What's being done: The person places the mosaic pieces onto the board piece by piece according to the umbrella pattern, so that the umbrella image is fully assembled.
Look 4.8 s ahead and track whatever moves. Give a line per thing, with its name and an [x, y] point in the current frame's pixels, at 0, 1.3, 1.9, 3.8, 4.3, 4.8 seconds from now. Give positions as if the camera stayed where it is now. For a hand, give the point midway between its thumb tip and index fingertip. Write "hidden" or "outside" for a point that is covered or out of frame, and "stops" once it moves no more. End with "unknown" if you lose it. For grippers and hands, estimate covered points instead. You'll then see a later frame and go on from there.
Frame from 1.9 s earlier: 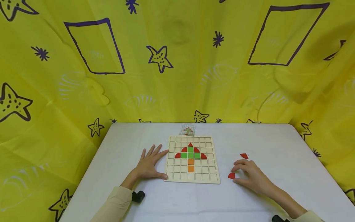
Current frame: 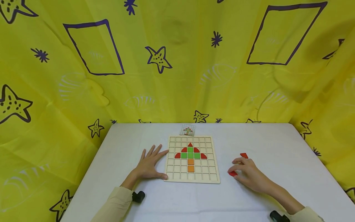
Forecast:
red quarter-circle mosaic piece: [232, 174] [233, 173] [230, 171] [192, 172] [190, 175] [191, 175]
right hand: [236, 176] [237, 175] [234, 173] [194, 173] stops

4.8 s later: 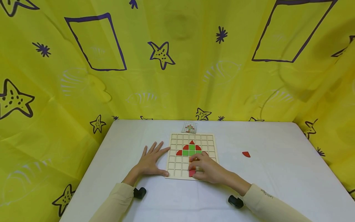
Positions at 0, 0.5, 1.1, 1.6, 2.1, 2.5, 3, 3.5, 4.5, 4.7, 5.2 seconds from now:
red quarter-circle mosaic piece: [246, 154] [246, 154] [246, 154] [246, 154] [246, 154] [246, 155] [247, 154] [243, 153] [209, 158] [202, 161] [191, 167]
right hand: [195, 174] [195, 174] [218, 161] [241, 156] [249, 156] [253, 155] [253, 156] [249, 156] [214, 162] [206, 164] [195, 171]

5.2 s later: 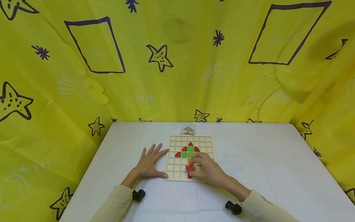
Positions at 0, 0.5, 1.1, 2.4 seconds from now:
red quarter-circle mosaic piece: [190, 168] [184, 174] stops

